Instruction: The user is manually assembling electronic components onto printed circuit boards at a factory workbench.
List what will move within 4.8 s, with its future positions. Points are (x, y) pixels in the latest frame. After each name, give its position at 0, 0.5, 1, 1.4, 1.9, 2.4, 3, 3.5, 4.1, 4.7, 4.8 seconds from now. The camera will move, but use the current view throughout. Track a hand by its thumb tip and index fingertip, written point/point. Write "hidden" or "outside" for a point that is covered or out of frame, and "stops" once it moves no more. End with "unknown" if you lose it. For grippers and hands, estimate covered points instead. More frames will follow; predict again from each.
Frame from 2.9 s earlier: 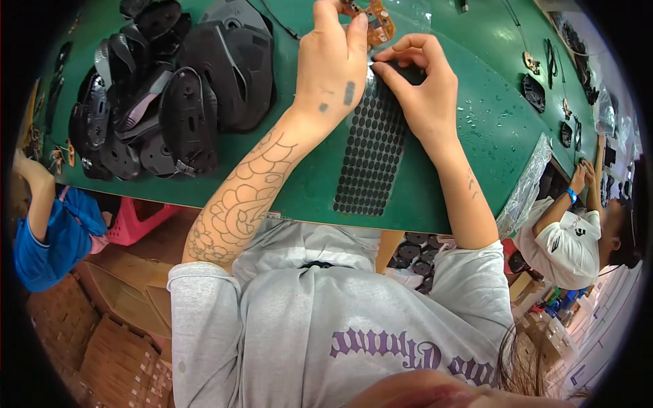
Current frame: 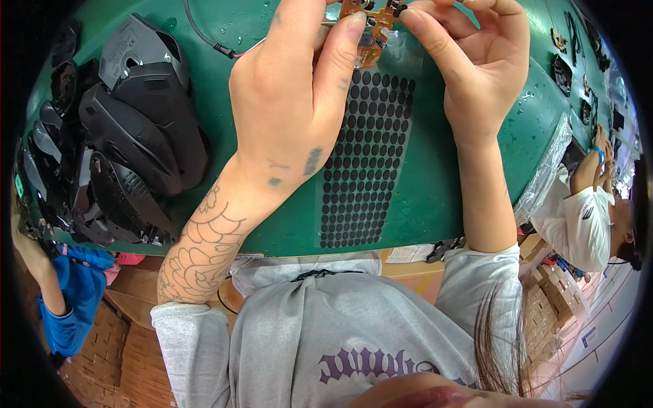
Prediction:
orange circuit board with cable: (371, 29) (372, 31) (375, 15) outside outside (382, 2) (356, 28) (353, 35) (349, 29) (352, 35) (354, 37)
right hand: (400, 17)/outside (399, 21)/outside (403, 12)/outside outside outside outside (393, 19)/(387, 19) unknown

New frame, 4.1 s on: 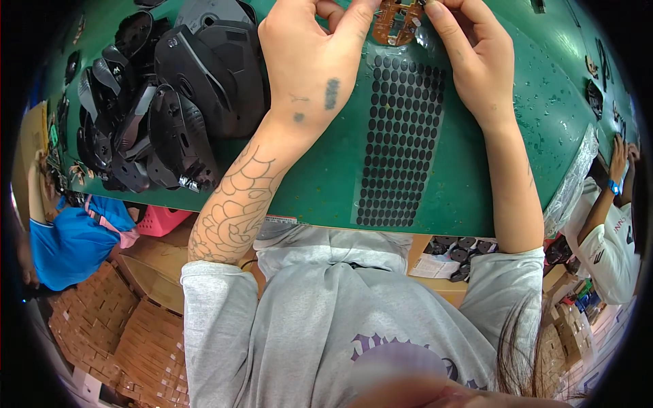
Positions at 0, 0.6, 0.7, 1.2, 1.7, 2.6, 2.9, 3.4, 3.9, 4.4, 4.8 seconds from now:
orange circuit board with cable: (397, 20) (399, 24) (401, 25) (407, 20) (408, 17) hidden hidden outside stops
black plastic mouse base shell: (182, 138) (182, 138) (182, 138) (182, 138) (182, 138) (182, 138) (182, 138) (182, 138) (197, 89) (210, 70) (210, 70)
left hand: (363, 4)/outside (367, 7)/outside (368, 8)/outside (373, 9)/outside (383, 0)/outside unknown
right hand: (431, 19)/(426, 15) (427, 19)/(424, 17) (426, 20)/(423, 18) (432, 14)/(428, 12) (439, 15)/(430, 10) outside (440, 3)/(423, 2) (408, 22)/outside (386, 49)/(367, 14) (382, 44)/(364, 9) (376, 47)/(362, 9)

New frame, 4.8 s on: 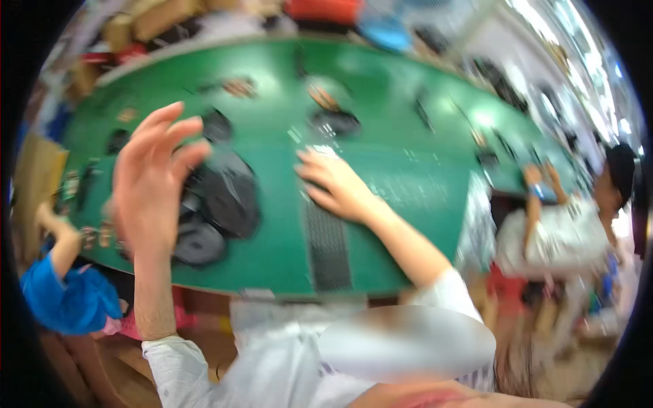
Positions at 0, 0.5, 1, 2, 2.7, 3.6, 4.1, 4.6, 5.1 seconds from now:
clear sheet of black oval stickers: (326, 230) (326, 230) (326, 230) (322, 238) (322, 246) (321, 251) (323, 255) (323, 249) (317, 253)
left hand: (130, 169)/(145, 129) (217, 404)/outside (243, 309)/(247, 315) (299, 245)/(293, 213) (315, 218)/(299, 181) (324, 240)/(319, 192) (326, 241)/(319, 193) (326, 239)/(317, 192) (165, 93)/(167, 94)
right hand: (305, 197)/(295, 176) (319, 221)/(314, 195) (338, 261)/(332, 235) (329, 211)/(326, 197) (319, 200)/(316, 168) (339, 218)/(339, 214) (341, 221)/(344, 217) (345, 213)/(346, 209) (344, 175)/(345, 170)

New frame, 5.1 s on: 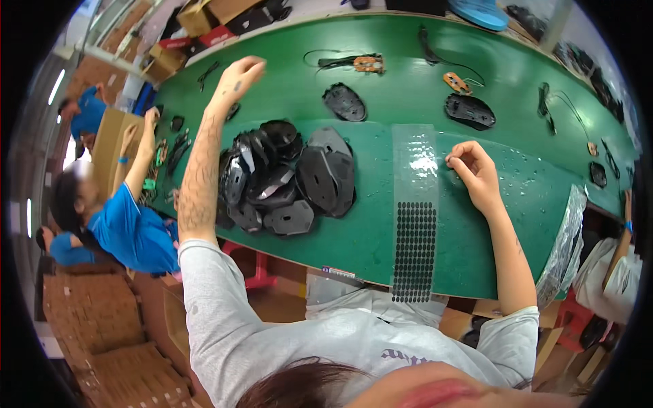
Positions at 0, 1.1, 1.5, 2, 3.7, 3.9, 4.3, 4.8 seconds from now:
orange circuit board with cable: hidden hidden (406, 116) (417, 151) (430, 142) stops
left hand: (269, 66)/(270, 67) (279, 44)/(290, 43) (401, 113)/(385, 87) (411, 154)/(411, 126) (411, 190)/(414, 181) (412, 211)/(413, 206) stops
right hand: (450, 163)/(451, 158) (447, 128)/(446, 123) (443, 136)/(441, 129) (439, 141)/(450, 137) (441, 134)/(438, 132) (439, 136)/(433, 138) stops

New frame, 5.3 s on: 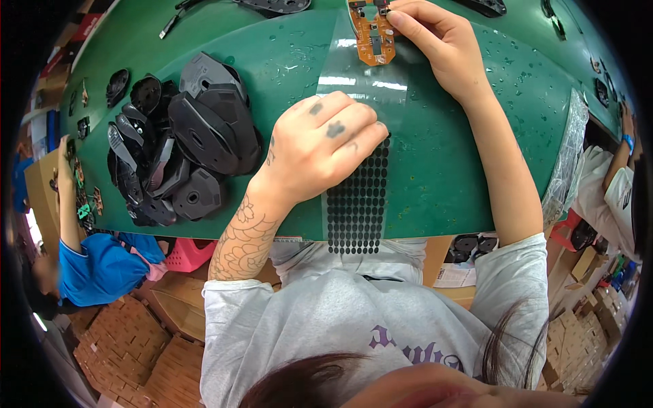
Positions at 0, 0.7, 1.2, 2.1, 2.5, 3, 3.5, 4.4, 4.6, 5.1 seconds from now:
orange circuit board with cable: (372, 32) (377, 48) (371, 56) (373, 55) (369, 53) (373, 51) (376, 49) (380, 49) (380, 49) (387, 52)
left hand: (371, 131)/(373, 129) (340, 76)/(336, 68) (343, 62)/(336, 49) (336, 62)/(327, 53) (335, 58)/(326, 53) (343, 56)/(336, 46) (346, 57)/(343, 48) (347, 56)/(347, 54) (346, 56)/(348, 53) (351, 59)/(356, 57)

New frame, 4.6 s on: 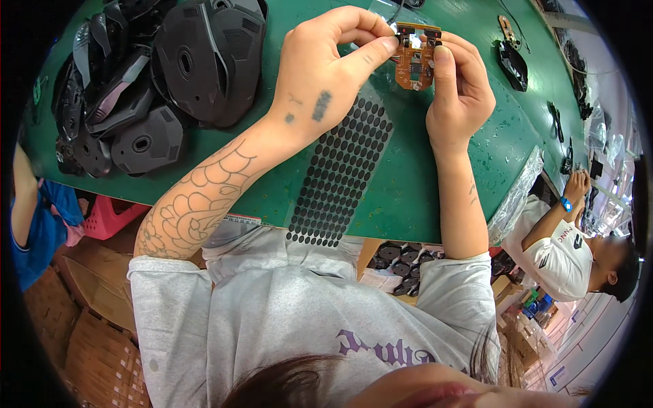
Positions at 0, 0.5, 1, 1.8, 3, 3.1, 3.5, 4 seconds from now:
right hand: (439, 53)/(430, 45) (438, 57)/(430, 52) (430, 50)/(418, 45) (422, 36)/(410, 37) (428, 109)/(424, 88) (440, 110)/(432, 91) (456, 106)/(430, 87) (444, 106)/(426, 116)

